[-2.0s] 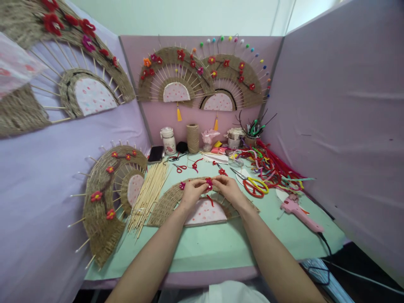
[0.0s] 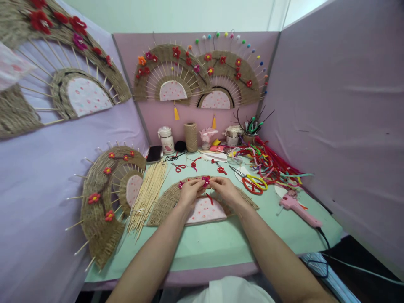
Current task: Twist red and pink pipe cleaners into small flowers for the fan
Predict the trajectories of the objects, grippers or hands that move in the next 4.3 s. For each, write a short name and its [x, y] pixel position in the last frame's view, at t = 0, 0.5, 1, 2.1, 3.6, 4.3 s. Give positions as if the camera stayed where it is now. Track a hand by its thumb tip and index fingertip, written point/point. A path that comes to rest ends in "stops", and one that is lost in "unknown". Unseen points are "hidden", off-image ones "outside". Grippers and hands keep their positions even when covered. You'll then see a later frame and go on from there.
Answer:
right hand: [209, 182]/[207, 185] [210, 180]/[207, 179] [209, 182]/[204, 179] [213, 178]/[209, 175] [210, 180]/[211, 187] [209, 180]/[210, 183]

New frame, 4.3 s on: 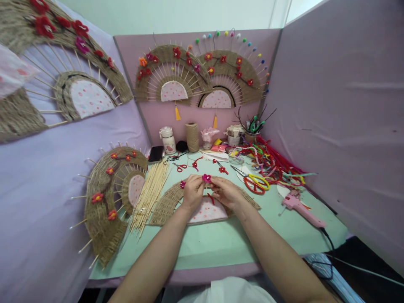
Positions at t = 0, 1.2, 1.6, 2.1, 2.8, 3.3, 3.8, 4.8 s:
right hand: [210, 179]/[211, 182] [210, 178]/[210, 182] [210, 182]/[206, 178] [210, 182]/[205, 178] [219, 177]/[216, 168] [215, 180]/[209, 179] [215, 180]/[209, 178] [215, 182]/[210, 183]

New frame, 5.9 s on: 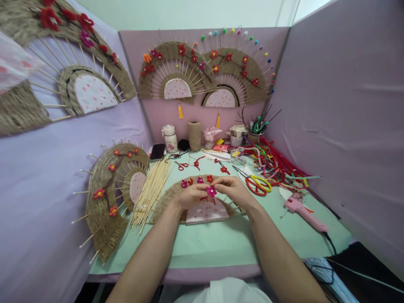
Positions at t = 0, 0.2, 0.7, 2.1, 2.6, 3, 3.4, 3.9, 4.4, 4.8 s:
pink pipe cleaner flower: [211, 192] [211, 193] [208, 193] [210, 178] [209, 177] [210, 177] [205, 174] [209, 177] [205, 175] [206, 176]
left hand: [210, 194]/[211, 196] [209, 196]/[212, 196] [207, 193]/[202, 199] [211, 183]/[212, 186] [209, 181]/[214, 181] [210, 181]/[214, 184] [206, 177]/[209, 180] [210, 180]/[214, 182] [208, 177]/[210, 176] [211, 180]/[210, 178]
right hand: [214, 186]/[212, 187] [214, 191]/[212, 189] [212, 193]/[209, 190] [218, 180]/[216, 177] [213, 182]/[210, 180] [213, 181]/[209, 182] [216, 180]/[213, 176] [215, 180]/[211, 180] [219, 176]/[217, 168] [212, 181]/[208, 178]

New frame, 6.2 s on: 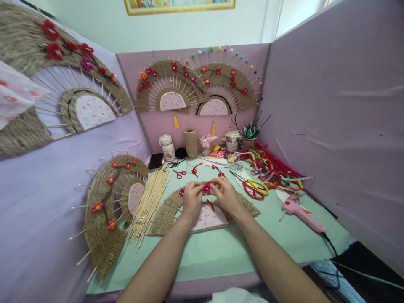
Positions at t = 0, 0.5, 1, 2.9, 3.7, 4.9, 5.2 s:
pink pipe cleaner flower: [206, 189] [198, 183] [208, 191] [196, 180] [183, 177] [161, 179] [160, 179]
left hand: [203, 188]/[209, 188] [198, 184]/[202, 185] [205, 192]/[212, 192] [197, 182]/[198, 181] [188, 179]/[186, 177] [162, 180]/[155, 174] [161, 179]/[155, 175]
right hand: [211, 185]/[208, 186] [218, 181]/[214, 174] [212, 187]/[207, 186] [213, 185]/[211, 179] [214, 185]/[212, 187] [240, 158]/[239, 159] [228, 172]/[227, 172]

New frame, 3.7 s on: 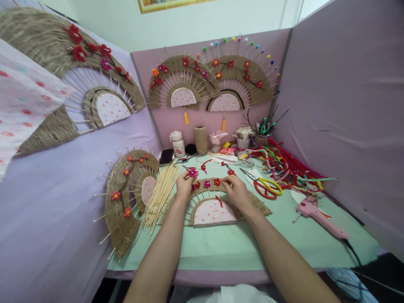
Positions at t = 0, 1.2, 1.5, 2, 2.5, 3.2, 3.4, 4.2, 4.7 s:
pink pipe cleaner flower: [193, 173] [171, 173] [170, 173] [172, 176] [168, 175] [166, 174] [169, 171] [187, 176] [188, 177]
small red scissors: [187, 169] [187, 169] [187, 169] [187, 169] [187, 169] [184, 169] [187, 170] [205, 189] [204, 190]
left hand: [197, 174]/[195, 172] [172, 174]/[166, 169] [171, 173]/[166, 169] [171, 170]/[169, 170] [166, 172]/[165, 172] [165, 174]/[162, 172] [170, 172]/[166, 167] [186, 173]/[187, 168] [187, 173]/[188, 165]
right hand: [224, 182]/[221, 183] [251, 155]/[250, 156] [238, 169]/[237, 169] [231, 165]/[232, 165] [226, 162]/[227, 163] [196, 182]/[194, 178] [187, 173]/[188, 172] [204, 193]/[203, 186] [205, 195]/[202, 187]

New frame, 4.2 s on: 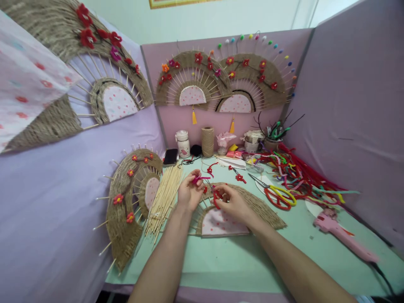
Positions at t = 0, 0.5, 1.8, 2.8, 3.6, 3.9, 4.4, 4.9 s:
pink pipe cleaner flower: [197, 180] [198, 182] [206, 186] [212, 179] [214, 182] stops
left hand: [196, 177]/[197, 171] [196, 177]/[198, 168] [204, 175]/[213, 172] [213, 181]/[209, 179] [216, 182]/[212, 183] stops
right hand: [215, 200]/[212, 192] [216, 202]/[212, 193] [217, 203]/[214, 198] [222, 196]/[220, 193] [220, 200]/[220, 198] [221, 199]/[219, 198] [215, 199]/[217, 195] [216, 199]/[217, 193]

